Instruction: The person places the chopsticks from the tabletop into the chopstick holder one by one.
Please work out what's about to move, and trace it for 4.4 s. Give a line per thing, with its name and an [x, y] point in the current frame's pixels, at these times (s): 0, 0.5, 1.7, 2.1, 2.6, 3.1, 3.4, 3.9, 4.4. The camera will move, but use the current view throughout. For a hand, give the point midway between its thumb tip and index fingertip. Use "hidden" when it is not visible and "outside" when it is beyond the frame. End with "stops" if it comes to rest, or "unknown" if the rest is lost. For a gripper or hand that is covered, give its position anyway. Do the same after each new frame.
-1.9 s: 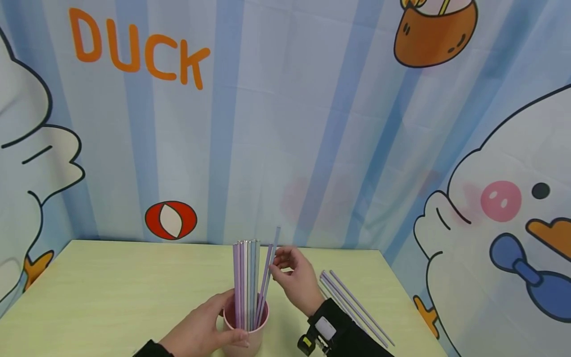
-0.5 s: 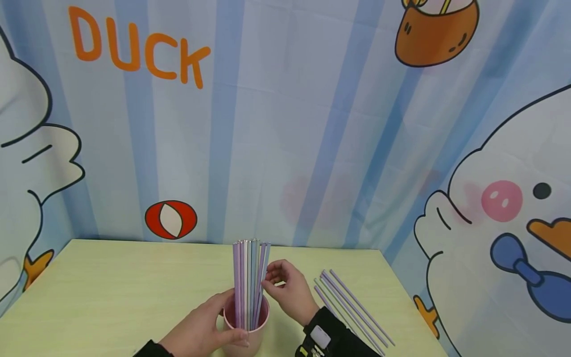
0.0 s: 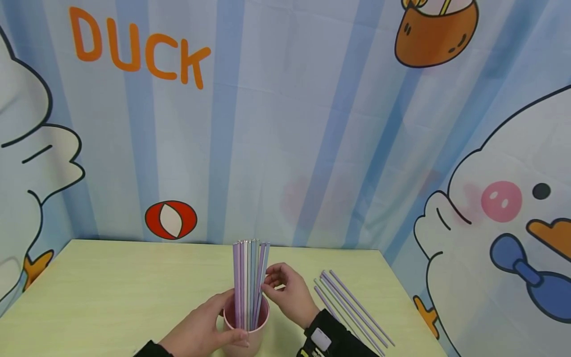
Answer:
purple chopstick: [344, 321] hidden [343, 321] [341, 321] [335, 322] [325, 321] [317, 313] [306, 299] [294, 267]
right hand: [265, 271] [288, 271] [325, 301] [321, 298] [316, 299] [309, 294] [302, 284] [293, 265] [291, 242]

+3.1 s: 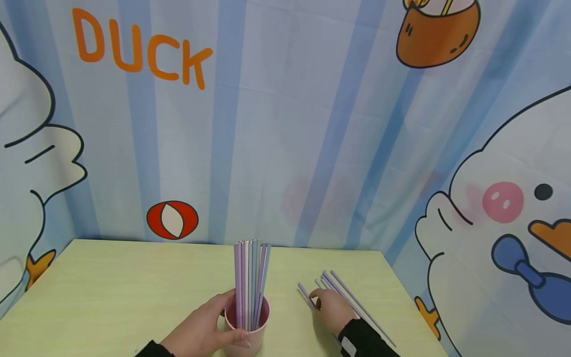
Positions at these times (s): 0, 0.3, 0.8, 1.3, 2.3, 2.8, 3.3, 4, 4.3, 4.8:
purple chopstick: [326, 321] [318, 313] [307, 300] [295, 267] [283, 248] [275, 257] [270, 267] [266, 281] [265, 285] [265, 288]
right hand: [310, 294] [303, 284] [294, 266] [292, 242] [290, 222] [281, 229] [276, 239] [271, 255] [270, 260] [268, 265]

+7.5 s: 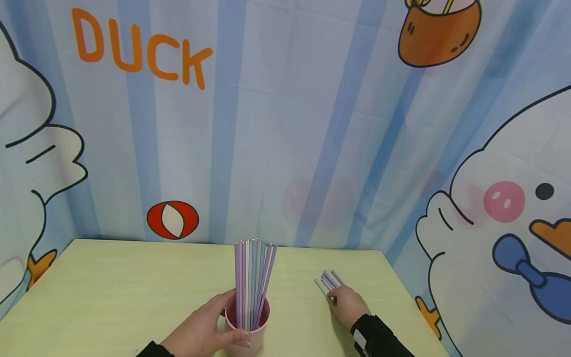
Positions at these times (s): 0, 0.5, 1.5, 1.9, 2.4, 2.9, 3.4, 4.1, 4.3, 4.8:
pale green chopstick: [345, 315] [339, 317] [311, 301] [302, 284] [295, 257] [287, 247] [278, 259] [271, 277] [269, 283] [267, 288]
right hand: [325, 293] [323, 293] [301, 269] [297, 256] [295, 232] [292, 224] [283, 235] [275, 255] [273, 261] [271, 268]

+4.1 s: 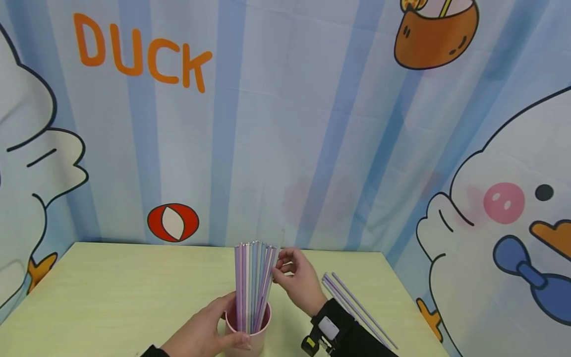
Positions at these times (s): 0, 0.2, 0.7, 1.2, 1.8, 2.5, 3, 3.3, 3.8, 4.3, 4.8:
pale green chopstick: [271, 280] [270, 286] [268, 290] stops
pale green chopstick: [353, 316] [353, 316] [353, 316] [353, 316] [353, 316] [353, 316] [353, 317] [353, 318] [348, 321] [336, 329] [324, 321]
right hand: [275, 257] [273, 263] [271, 270] [270, 274] [300, 275] [333, 288] [333, 293] [333, 294] [328, 299] [319, 304] [308, 295]

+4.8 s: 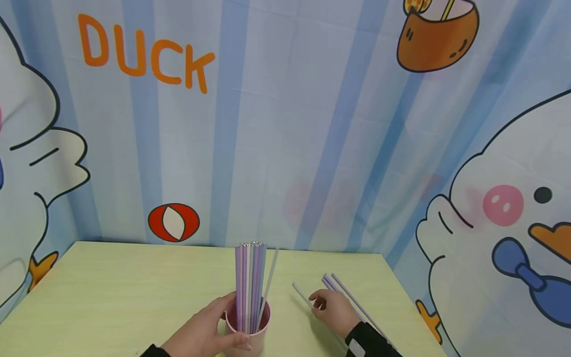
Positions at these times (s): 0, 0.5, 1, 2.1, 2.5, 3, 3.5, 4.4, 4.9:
pale green chopstick: [324, 321] [308, 292] [300, 264] [281, 261] [275, 273] [271, 284] [267, 291] stops
right hand: [308, 296] [301, 267] [298, 241] [287, 232] [280, 245] [275, 259] [271, 268] [312, 273] [332, 286]

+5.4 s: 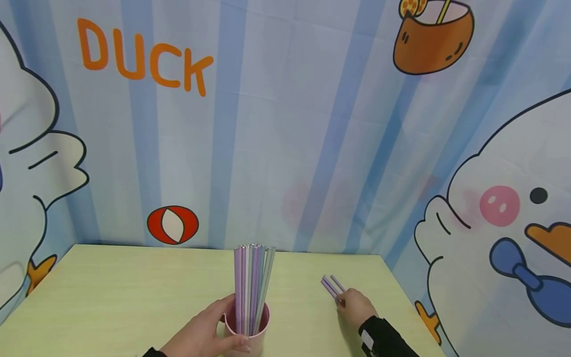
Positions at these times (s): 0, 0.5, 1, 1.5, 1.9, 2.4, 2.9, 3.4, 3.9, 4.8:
purple chopstick: [353, 318] [347, 321] [335, 325] [313, 306] [300, 278] [286, 265] [279, 256] [273, 267] [269, 279] [265, 293]
right hand: [333, 296] [330, 299] [319, 300] [302, 275] [295, 253] [287, 237] [283, 231] [277, 242] [274, 256] [268, 277]

